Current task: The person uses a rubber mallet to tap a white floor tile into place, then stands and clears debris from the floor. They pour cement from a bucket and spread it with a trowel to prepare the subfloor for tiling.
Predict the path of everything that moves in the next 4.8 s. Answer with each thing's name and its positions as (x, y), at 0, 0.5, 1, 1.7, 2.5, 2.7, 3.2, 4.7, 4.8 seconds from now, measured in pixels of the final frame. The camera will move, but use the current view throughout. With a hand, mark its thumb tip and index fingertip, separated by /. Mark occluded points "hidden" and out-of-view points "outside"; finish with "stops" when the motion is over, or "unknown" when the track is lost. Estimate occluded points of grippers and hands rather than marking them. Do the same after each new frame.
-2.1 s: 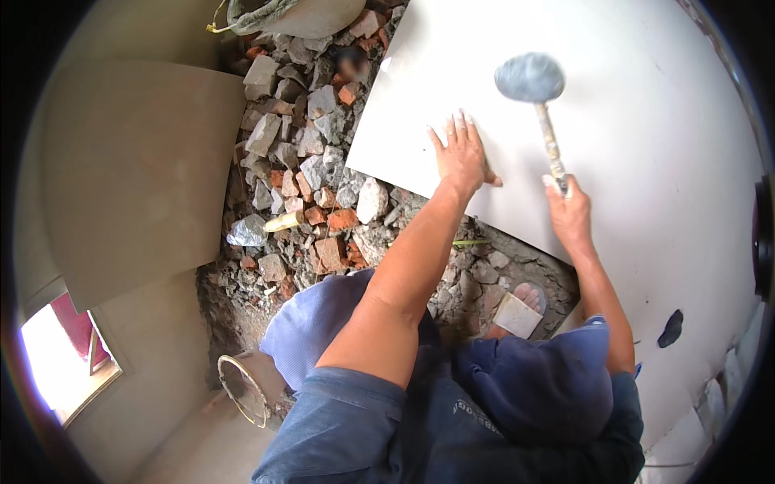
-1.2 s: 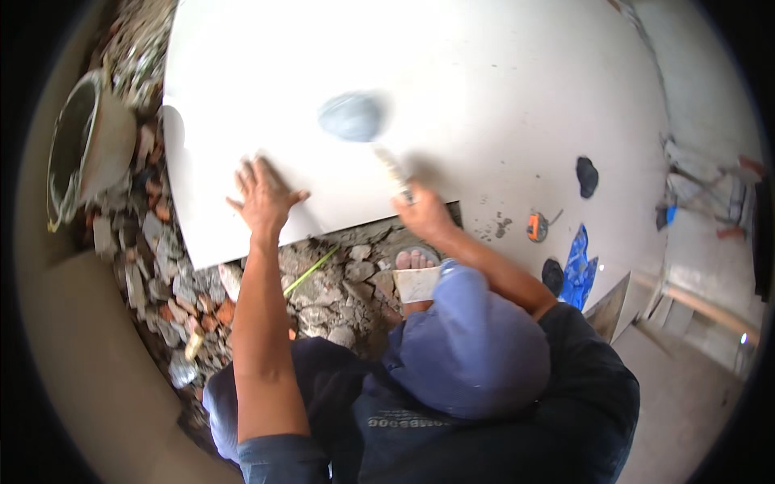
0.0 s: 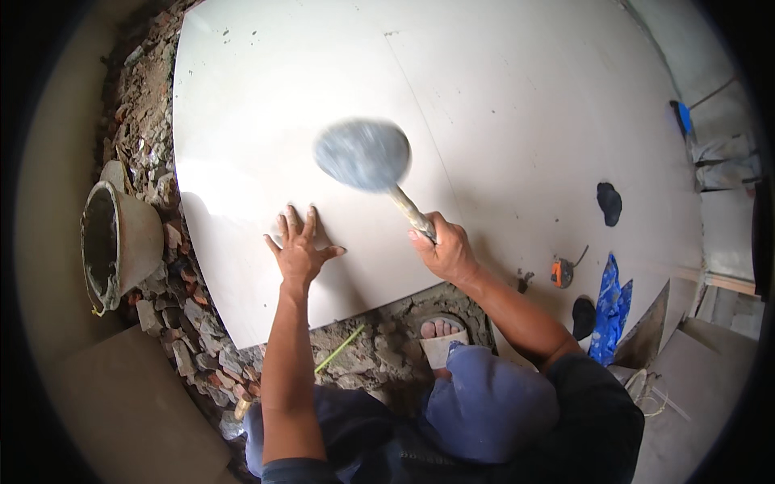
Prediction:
rubber mallet: (390, 185) (394, 135) (368, 91) (378, 131) (472, 156) (511, 165) (507, 164) (505, 211) (510, 209)
right hand: (410, 231)/(426, 228) (428, 200)/(445, 205) (383, 143)/(403, 153) (405, 171)/(425, 178) (483, 201)/(494, 212) (507, 208)/(512, 219) (508, 207)/(511, 218) (499, 258)/(506, 259) (504, 256)/(509, 257)

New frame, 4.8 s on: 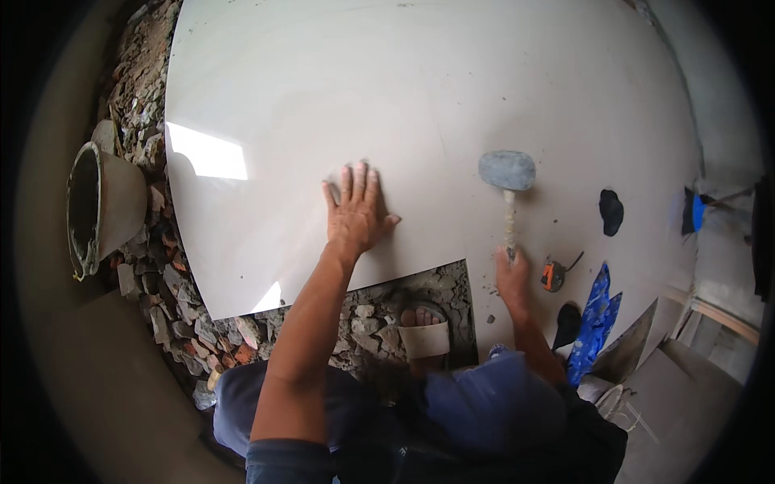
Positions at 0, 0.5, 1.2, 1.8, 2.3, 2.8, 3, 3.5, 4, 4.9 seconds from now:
rubber mallet: (509, 198) (525, 199) (518, 174) (532, 169) (522, 151) (378, 106) (301, 64) (224, 82) (254, 90) (259, 198)
left hand: (404, 215)/(378, 166) (465, 237)/(460, 194) (362, 150)/(340, 123) (266, 36)/(235, 36) (329, 143)/(291, 113) (324, 215)/(274, 177) (326, 215)/(276, 177) unknown
right hand: (497, 247)/(502, 248) (510, 244)/(511, 247) (514, 220)/(522, 224) (523, 205)/(529, 208) (515, 194)/(524, 197) (373, 159)/(386, 152) (328, 147)/(344, 142) (246, 99)/(272, 101) (286, 156)/(306, 153) (274, 229)/(293, 214)

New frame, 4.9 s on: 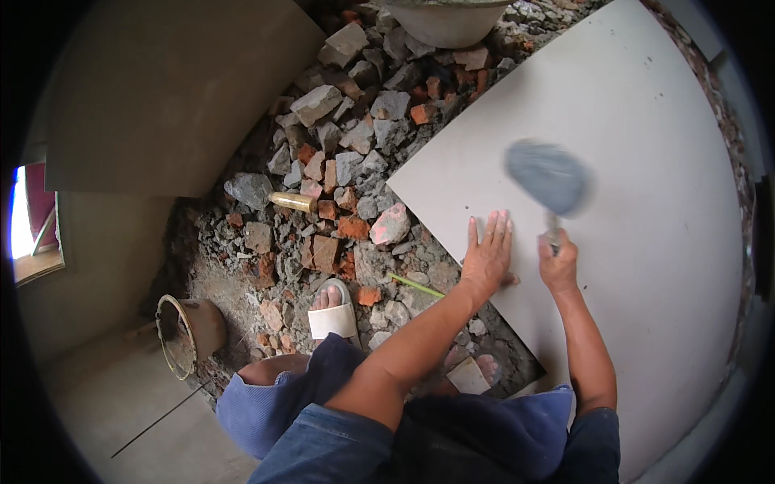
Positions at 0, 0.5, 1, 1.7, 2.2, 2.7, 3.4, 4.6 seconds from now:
rubber mallet: (551, 203) (583, 206) (638, 243) (653, 158) (637, 241) (653, 287) (636, 294) (629, 200)
right hand: (535, 233)/(547, 240) (562, 258)/(565, 266) (607, 269)/(604, 280) (639, 201)/(629, 218) (610, 285)/(604, 298) (628, 316)/(623, 322) (606, 337)/(597, 349) (606, 252)/(601, 266)

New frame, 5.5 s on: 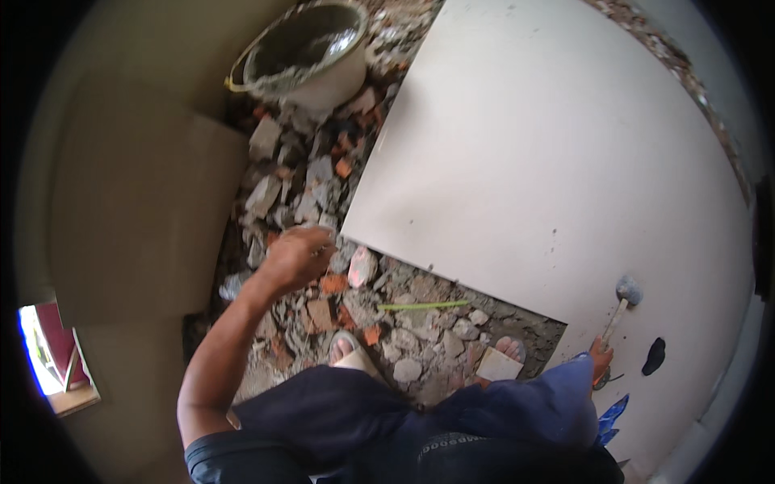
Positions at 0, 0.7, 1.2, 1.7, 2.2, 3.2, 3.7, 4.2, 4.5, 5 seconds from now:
left hand: (328, 254)/(325, 249) outside outside outside outside outside outside outside outside outside
right hand: (600, 338)/(608, 348) (676, 449)/(674, 428) unknown

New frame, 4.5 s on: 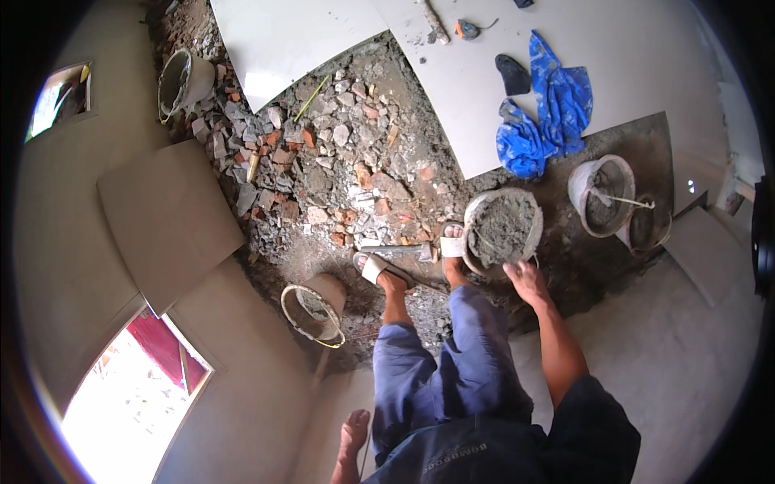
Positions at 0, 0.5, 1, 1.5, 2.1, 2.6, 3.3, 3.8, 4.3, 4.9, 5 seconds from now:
wooden-handled trowel: (249, 184) (249, 184) (249, 184) (249, 184) (249, 184) (249, 184) (249, 184) (249, 184) (259, 168) (388, 87) (392, 88)
bucket full of cement: (501, 230) (519, 242) (468, 219) stops
small gray rubble shard: hidden hidden hidden (284, 181) (258, 233) hidden hidden hidden hidden hidden hidden
brown rubble chunk: hidden hidden (291, 211) (291, 211) (291, 211) (294, 222) (279, 254) stops
left hand: (367, 412)/(364, 410) (342, 397)/(341, 394) (293, 240)/(281, 224) (293, 192)/(275, 182) (264, 227)/(255, 227) (296, 222)/(282, 217) (286, 207)/(276, 205) (283, 192)/(269, 194) (278, 195)/(266, 195) (274, 199)/(262, 199) (274, 199)/(262, 199)
right hand: (502, 268)/(512, 270) (534, 278)/(543, 286) (510, 208)/(515, 203) (465, 180)/(470, 174) (444, 177)/(449, 172) (434, 180)/(438, 175) (434, 121)/(440, 117) (279, 157)/(272, 148) (284, 164)/(283, 155) (400, 103)/(412, 95) (403, 103)/(415, 95)

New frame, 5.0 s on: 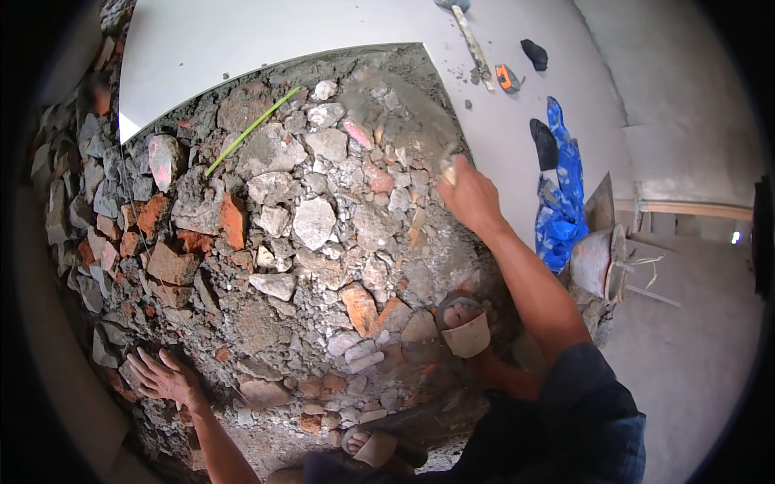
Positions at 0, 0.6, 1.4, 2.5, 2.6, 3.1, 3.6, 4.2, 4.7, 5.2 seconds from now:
wooden-handled trowel: (430, 133) (477, 188) (414, 174) (262, 196) (259, 202) (274, 200) (254, 213) (254, 205) (369, 240) (388, 248)
gray-beige stone: hidden hidden hidden (242, 239) (243, 237) (261, 244) stops
flat reddish-brown brick piece: (173, 264) (173, 264) (173, 264) (173, 264) (173, 264) (173, 264) (173, 264) (173, 264) (162, 250) (149, 212)
left hand: (159, 350)/(135, 347) (154, 344)/(132, 341) (163, 332)/(131, 333) (223, 251)/(206, 220) (220, 251)/(208, 220) (227, 245)/(199, 217) (225, 246)/(195, 223) (234, 244)/(200, 223) (194, 260)/(159, 229) (173, 220)/(110, 187)
right hand: (440, 165)/(457, 155) (485, 236)/(495, 221) (401, 232)/(431, 197) (261, 258)/(284, 217) (255, 262)/(277, 223) (282, 271)/(307, 231) (267, 272)/(285, 228) (274, 255)/(284, 223) (375, 288)/(375, 262) (389, 292)/(390, 271)

